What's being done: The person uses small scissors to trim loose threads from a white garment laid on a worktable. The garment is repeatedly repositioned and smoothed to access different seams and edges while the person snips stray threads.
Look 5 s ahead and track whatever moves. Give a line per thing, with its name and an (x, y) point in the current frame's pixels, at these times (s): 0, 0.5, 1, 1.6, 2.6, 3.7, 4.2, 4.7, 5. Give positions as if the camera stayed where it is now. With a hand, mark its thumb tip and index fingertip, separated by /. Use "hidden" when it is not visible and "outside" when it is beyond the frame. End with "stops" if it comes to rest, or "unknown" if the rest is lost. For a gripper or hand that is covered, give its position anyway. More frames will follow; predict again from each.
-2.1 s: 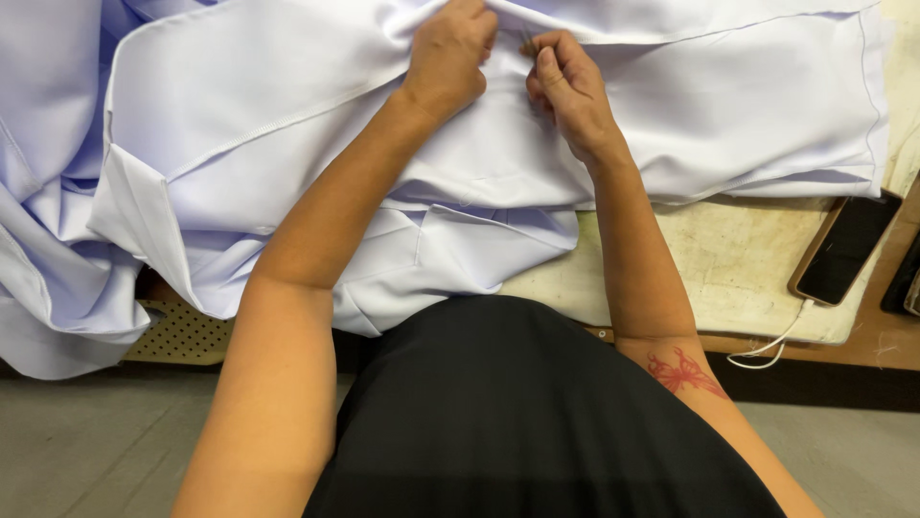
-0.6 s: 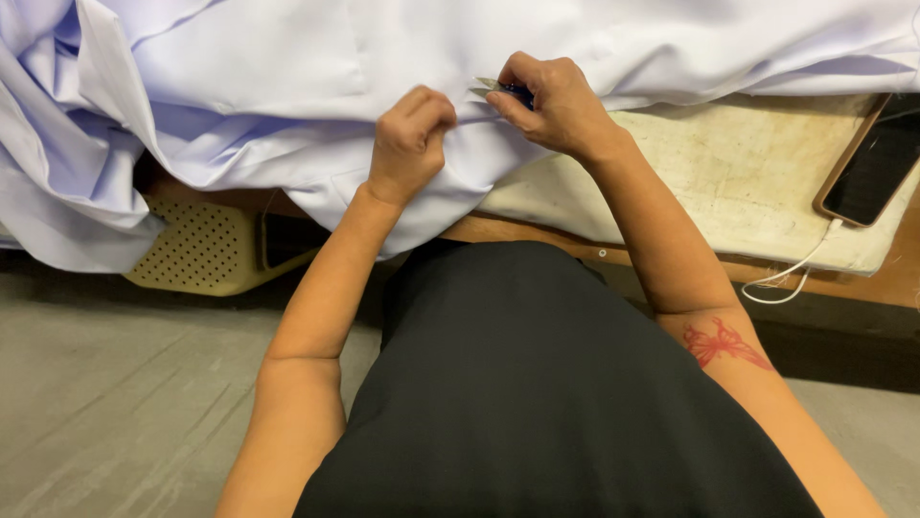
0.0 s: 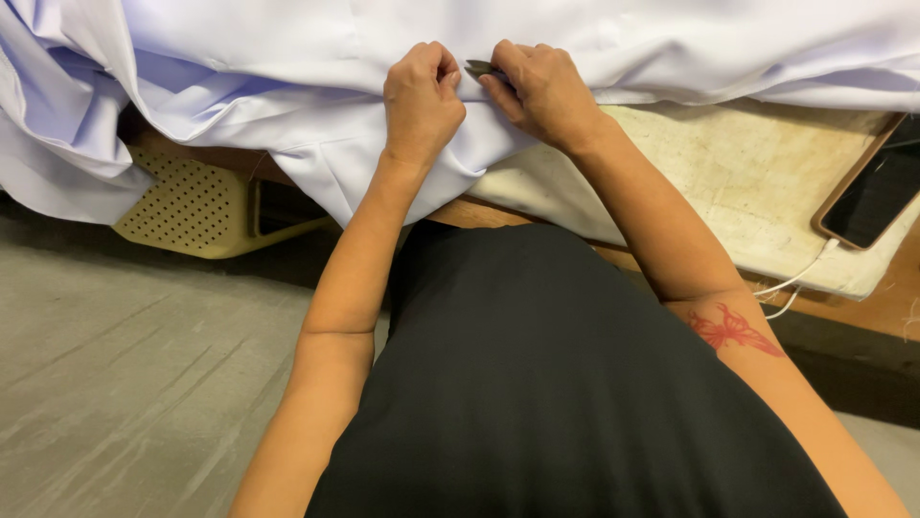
white garment: (374, 72) (476, 41) (430, 44) (501, 17) (539, 23) (417, 57) (411, 68) (409, 76) (380, 80)
small blue-handled scissors: (489, 70) (550, 108) (915, 123) (824, 104) (793, 155) (789, 101) (768, 48) (829, 55) (830, 45)
left hand: (454, 75)/(449, 77) (293, 133)/(302, 110) (266, 121)/(211, 79) (383, 39)/(393, 22) (779, 101)/(769, 114) (550, 42)/(549, 41) (576, 76)/(569, 80) (568, 49)/(561, 72) (549, 87)/(559, 67)
right hand: (486, 79)/(507, 73) (540, 125)/(563, 96) (907, 119)/outside (799, 107)/(802, 113) (812, 139)/(774, 158) (780, 99)/(786, 90) (772, 50)/(787, 38) (803, 59)/(824, 46) (805, 48)/(825, 39)

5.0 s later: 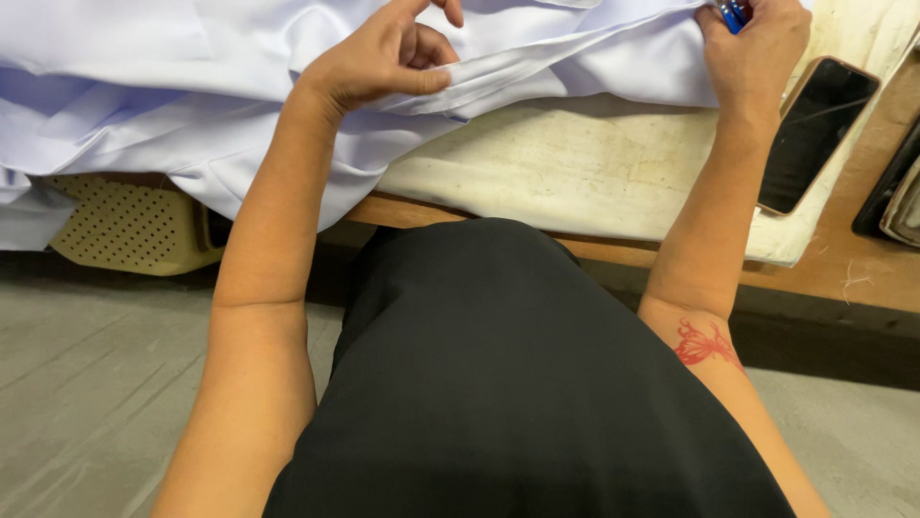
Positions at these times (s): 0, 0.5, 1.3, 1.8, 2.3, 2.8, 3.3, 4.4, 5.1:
white garment: (273, 72) (276, 67) (290, 66) (289, 75) (289, 75) (345, 41) (469, 33) (389, 43) (400, 45)
small blue-handled scissors: (732, 13) (495, 90) (525, 97) (500, 96) (498, 92) (668, 115) (846, 23) (758, 136) (831, 105)
left hand: (443, 70)/(451, 48) (440, 88)/(464, 59) (456, 84)/(475, 56) (458, 88)/(475, 61) (458, 88)/(476, 61) (479, 110)/(504, 86) (378, 89)/(427, 66) (705, 93)/(695, 60) outside/(699, 8)
right hand: (709, 17)/(727, 7) (478, 99)/(498, 89) (502, 87)/(522, 92) (491, 95)/(514, 108) (489, 92)/(516, 108) (645, 108)/(712, 80) (877, 30)/outside (716, 138)/(708, 136) (774, 97)/(769, 102)

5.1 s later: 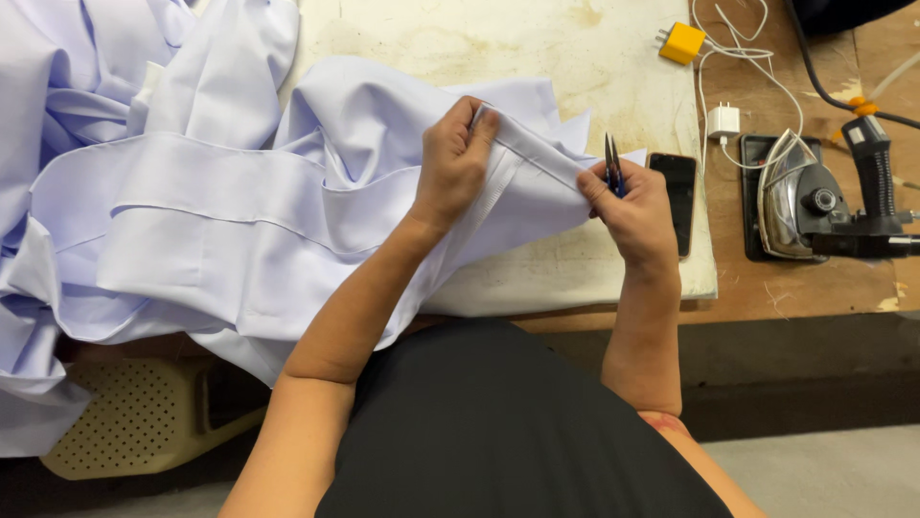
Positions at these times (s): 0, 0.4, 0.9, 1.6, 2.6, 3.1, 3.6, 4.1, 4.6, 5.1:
small blue-handled scissors: (614, 168) (619, 164) (529, 189) (544, 135) (529, 153) (545, 146) (566, 111) (519, 154) (542, 143) (523, 144)
left hand: (496, 111)/(497, 134) (485, 101)/(496, 126) (466, 140)/(479, 129) (504, 153)/(478, 156) (471, 151)/(492, 121) (479, 149)/(493, 116) (463, 155)/(491, 141) (471, 153)/(496, 129) (465, 161)/(499, 144) (473, 167)/(482, 155)
right hand: (575, 172)/(577, 176) (580, 153)/(588, 155) (506, 168)/(501, 156) (513, 109)/(517, 127) (510, 137)/(523, 165) (512, 147)/(523, 138) (537, 109)/(545, 119) (501, 144)/(527, 168) (524, 137)/(529, 144) (498, 145)/(508, 151)

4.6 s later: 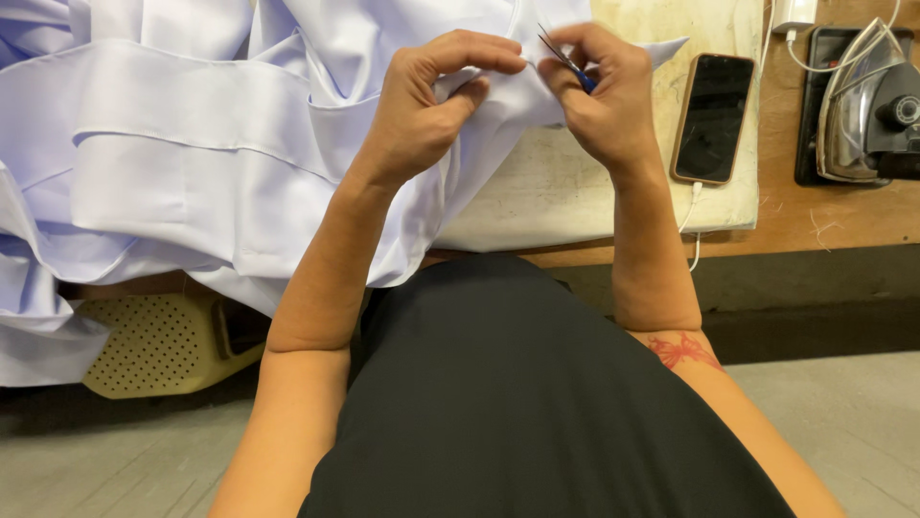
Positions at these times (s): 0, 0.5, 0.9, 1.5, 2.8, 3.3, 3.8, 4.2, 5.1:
white garment: (287, 137) (285, 142) (282, 142) (287, 146) (265, 151) (264, 149) (274, 151) (274, 162) (272, 163)
small blue-handled scissors: (569, 63) (546, 66) (562, 37) (536, 84) (461, 103) (503, 155) (510, 136) (501, 147) (512, 130)
left hand: (474, 92)/(516, 69) (483, 100)/(495, 83) (484, 93)/(508, 91) (475, 86)/(499, 57) (417, 190)/(389, 77) (447, 168)/(449, 91) (447, 139)/(453, 101) (452, 143)/(471, 119) (455, 141)/(452, 113)
right hand: (546, 57)/(552, 65) (514, 67)/(526, 76) (531, 57)/(536, 77) (516, 73)/(534, 99) (464, 101)/(444, 86) (458, 142)/(470, 132) (492, 136)/(510, 125) (471, 154)/(499, 136) (472, 144)/(485, 152)

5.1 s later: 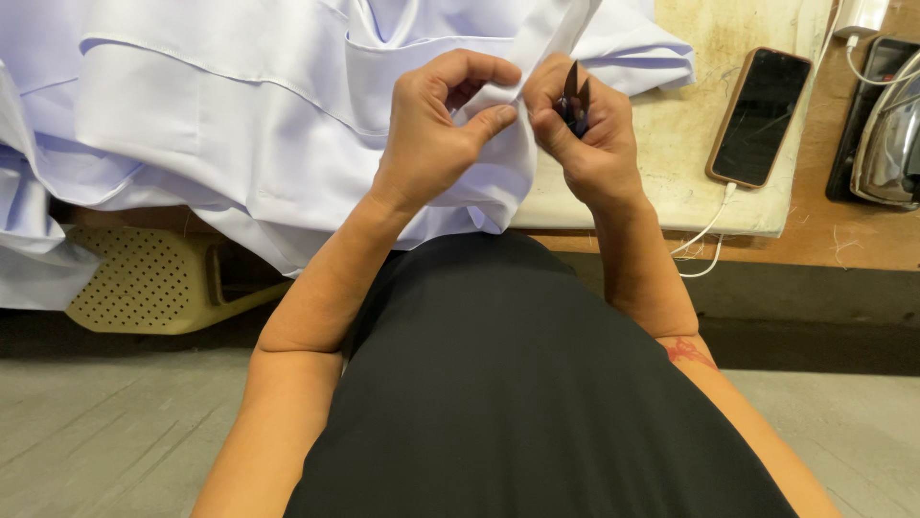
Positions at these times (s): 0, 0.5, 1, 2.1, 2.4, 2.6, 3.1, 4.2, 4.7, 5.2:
white garment: (316, 101) (323, 99) (322, 97) (339, 98) (342, 105) (341, 99) (342, 100) (346, 105) (367, 87) (367, 137)
small blue-handled scissors: (572, 104) (551, 99) (519, 97) (633, 45) (615, 60) (630, 55) (624, 77) hidden (528, 109) (893, 5)
left hand: (509, 108)/(513, 76) (482, 60)/(480, 67) (483, 54)/(475, 67) (569, 40)/(571, 33) (570, 51)/(574, 40) (565, 53)/(570, 37) (562, 73)/(583, 49) (508, 134)/(492, 47) (189, 182)/(32, 188) unknown
right hand: (527, 113)/(539, 124) (515, 92)/(541, 94) (500, 94)/(526, 96) (612, 49)/(625, 47) (596, 47)/(610, 66) (615, 42)/(618, 60) (614, 67)/(627, 88) (670, 0)/outside (519, 124)/(519, 55) (813, 29)/(813, 33)

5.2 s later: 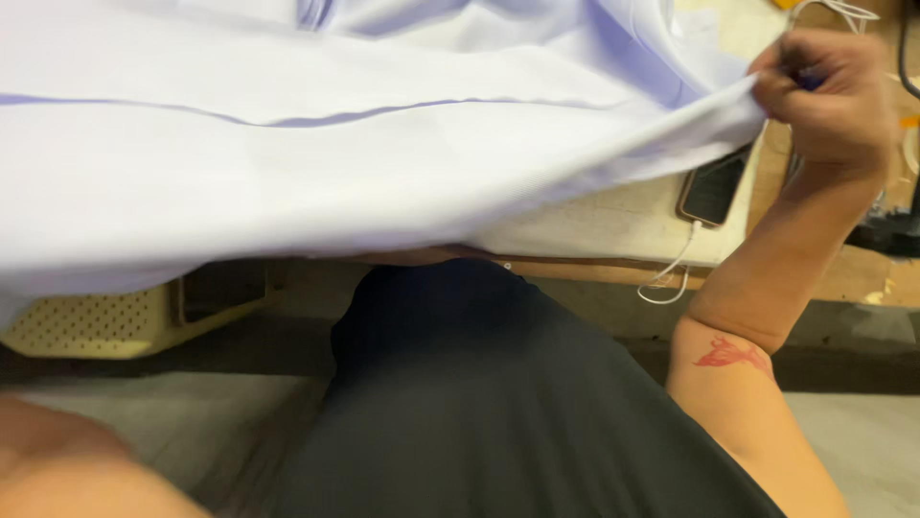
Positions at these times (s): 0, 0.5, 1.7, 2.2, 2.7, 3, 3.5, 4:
white garment: (345, 151) (416, 146) (403, 138) (392, 140) (360, 145) (353, 142) (325, 144) (321, 142)
small blue-handled scissors: (799, 69) (645, 108) (594, 89) (605, 77) (608, 79) (516, 54) (491, 74) (484, 65)
right hand: (741, 82)/(741, 86) (653, 97)/(658, 72) (584, 90)/(602, 89) (594, 73)/(604, 81) (594, 72)/(604, 78) (514, 53)/(520, 58) (481, 72)/(498, 74) (473, 67)/(492, 68)

